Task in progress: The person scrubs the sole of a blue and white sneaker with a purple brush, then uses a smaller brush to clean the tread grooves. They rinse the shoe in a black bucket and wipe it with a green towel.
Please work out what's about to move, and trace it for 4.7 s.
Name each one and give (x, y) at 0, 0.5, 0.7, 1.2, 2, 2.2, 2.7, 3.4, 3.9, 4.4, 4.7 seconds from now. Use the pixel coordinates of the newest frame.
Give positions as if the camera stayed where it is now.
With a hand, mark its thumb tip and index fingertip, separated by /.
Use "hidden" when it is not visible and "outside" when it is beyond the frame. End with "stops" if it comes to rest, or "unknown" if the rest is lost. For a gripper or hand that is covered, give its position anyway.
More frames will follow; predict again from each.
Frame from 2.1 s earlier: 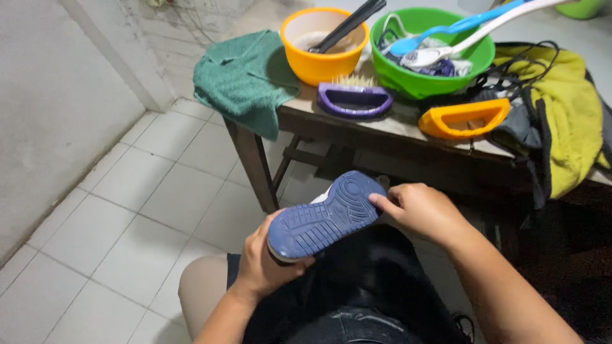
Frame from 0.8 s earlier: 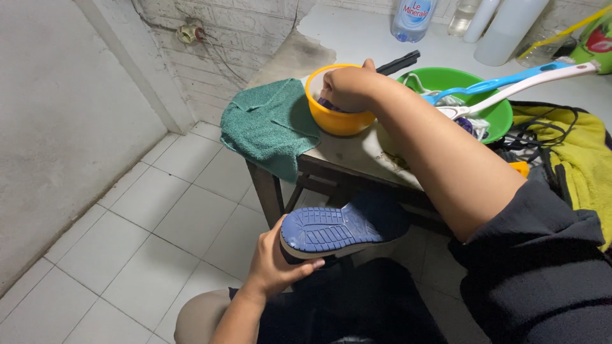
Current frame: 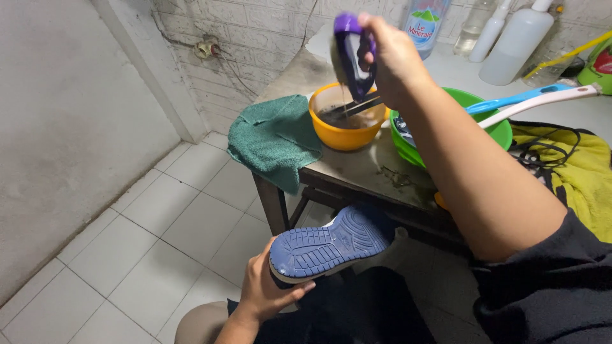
blue and white sneaker: (331, 245) (334, 271) (337, 297) (344, 320) (350, 305) (347, 311) (347, 312) (344, 314) (339, 316) (343, 312) (349, 314)
purple scrub brush: (352, 55) (340, 89) (309, 250) (370, 287) outside (369, 303) (363, 329) (357, 296) (349, 313) (358, 328) (357, 331)
left hand: (313, 285)/(297, 241) (324, 311)/(301, 271) (336, 335)/(312, 287) outside/(325, 314) (340, 342)/(328, 309) outside/(329, 310) outside/(329, 313) outside/(331, 311) outside/(331, 310) outside/(329, 312) outside/(330, 315)
right hand: (364, 20)/(368, 40) (336, 106)/(349, 115) (300, 253)/(320, 249) (354, 288)/(360, 289) outside (355, 305)/(361, 305) (344, 331)/(358, 333) (340, 291)/(350, 298) (337, 311)/(345, 315) (341, 326)/(354, 334) outside

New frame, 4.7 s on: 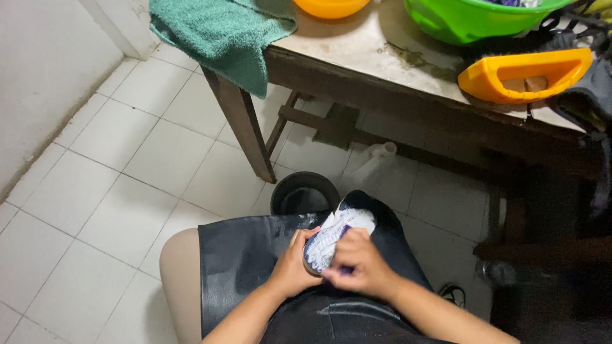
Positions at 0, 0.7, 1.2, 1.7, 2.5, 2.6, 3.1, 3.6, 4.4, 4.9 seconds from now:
blue and white sneaker: (337, 235) (331, 236) (341, 235) (317, 215) (328, 236) (321, 241) (319, 210) (322, 218) (324, 207) (316, 167)
purple scrub brush: (345, 250) (348, 236) (367, 188) (397, 164) (348, 197) (336, 213) (315, 237) (355, 191) (315, 244) (362, 40)
left hand: (331, 277)/(316, 237) (325, 282)/(316, 231) (328, 283)/(317, 234) (313, 256)/(289, 221) (326, 279)/(306, 238) (325, 280)/(304, 239) (312, 263)/(296, 220) (318, 264)/(301, 223) (322, 260)/(302, 217) (297, 213)/(273, 157)
right hand: (324, 274)/(337, 274) (327, 237)/(344, 244) (366, 173)/(367, 182) (414, 141)/(404, 157) (339, 200)/(341, 196) (323, 219)/(327, 213) (303, 249)/(305, 238) (343, 196)/(351, 192) (298, 260)/(308, 247) (321, 71)/(335, 52)

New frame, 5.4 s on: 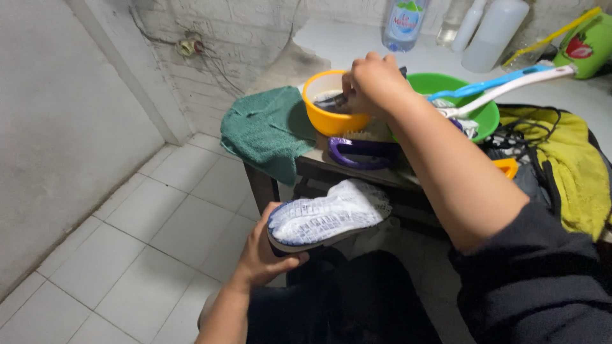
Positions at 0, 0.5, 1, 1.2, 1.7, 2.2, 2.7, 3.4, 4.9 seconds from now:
blue and white sneaker: (328, 216) (326, 214) (332, 226) (341, 248) (352, 294) (354, 294) (353, 290) (354, 296) (327, 305)
small black long-handled brush: (352, 94) (353, 90) (356, 97) (371, 95) (381, 285) (390, 270) (366, 292) (389, 274) (371, 299)
left hand: (305, 258)/(296, 211) (304, 258)/(294, 210) (315, 272)/(297, 225) (329, 300)/(306, 249) outside/(332, 300) outside/(332, 299) outside/(333, 302) (318, 326)/(332, 305) (315, 296)/(306, 291)
right hand: (351, 99)/(347, 97) (367, 87)/(363, 84) (374, 97)/(368, 94) (392, 96)/(378, 87) (350, 301)/(365, 296) (366, 276)/(378, 277) (336, 311)/(350, 309) (370, 277)/(380, 282) (349, 309)/(359, 310)

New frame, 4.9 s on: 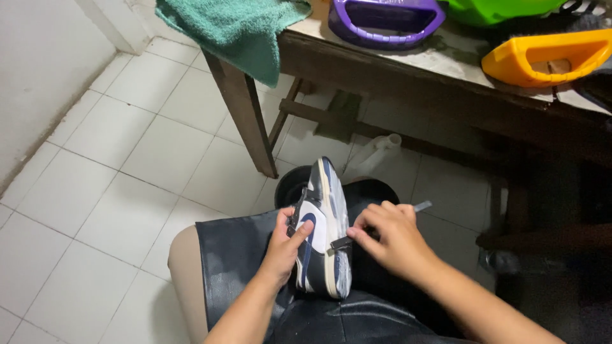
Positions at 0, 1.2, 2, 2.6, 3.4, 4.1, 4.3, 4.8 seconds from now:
blue and white sneaker: (322, 229) (327, 234) (325, 232) (323, 233) (326, 243) (315, 233) (324, 240) (328, 238)
small black long-handled brush: (379, 226) (352, 226) (341, 252) (335, 264) (375, 219) (345, 261) (374, 205) (359, 232)
left hand: (309, 221)/(299, 215) (317, 212)/(336, 218) (315, 213)/(335, 220) (312, 217)/(333, 220) (306, 219)/(336, 223) (296, 217)/(318, 215) (307, 217)/(328, 221) (309, 216)/(328, 228)
right hand: (350, 234)/(360, 235) (319, 252)/(338, 250) (322, 251)/(337, 249) (314, 276)/(330, 271) (340, 229)/(354, 230) (315, 287)/(330, 280) (351, 211)/(360, 210) (333, 240)/(349, 241)

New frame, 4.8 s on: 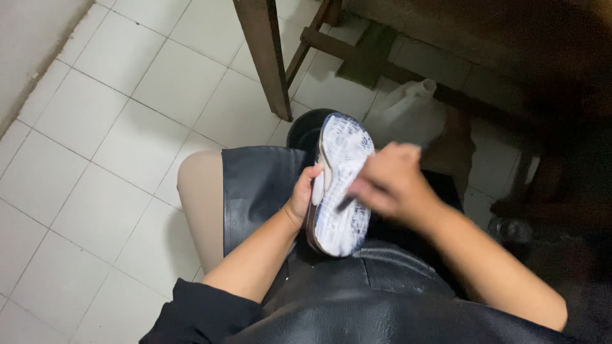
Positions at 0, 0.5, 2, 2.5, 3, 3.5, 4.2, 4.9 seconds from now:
small black long-handled brush: (376, 182) (373, 202) (373, 189) (402, 156) (396, 181) (387, 204) (410, 159) (410, 161)
left hand: (323, 160)/(341, 175) (320, 164)/(347, 168) (329, 154)/(348, 167) (335, 161)/(353, 170) (331, 158)/(353, 165) (333, 160)/(354, 166) (337, 158)/(354, 167) (339, 158)/(355, 167)
right hand: (347, 186)/(364, 190) (337, 218)/(357, 217) (337, 210)/(357, 207) (381, 157)/(393, 159) (369, 189)/(381, 192) (355, 224)/(369, 224) (376, 159)/(398, 169) (377, 158)/(399, 174)

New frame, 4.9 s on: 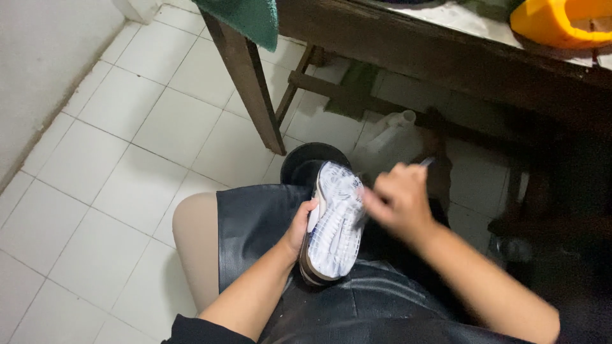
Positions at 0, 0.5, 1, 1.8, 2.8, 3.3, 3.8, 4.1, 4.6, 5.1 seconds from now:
small black long-handled brush: (392, 192) (388, 192) (379, 212) (364, 233) (377, 204) (364, 227) (383, 186) (379, 186) (352, 225) (382, 174)
left hand: (327, 192)/(343, 199) (324, 194)/(342, 203) (319, 193)/(340, 200) (324, 190)/(338, 202) (328, 190)/(343, 205) (325, 185)/(338, 200) (321, 192)/(335, 204) (323, 193)/(337, 208) (320, 195)/(328, 211) (322, 186)/(331, 205)
right hand: (361, 191)/(384, 205) (365, 184)/(384, 199) (350, 216)/(374, 228) (334, 237)/(360, 253) (349, 205)/(371, 216) (331, 231)/(357, 242) (359, 182)/(376, 193) (353, 182)/(369, 194) (322, 232)/(345, 242) (362, 166)/(375, 177)

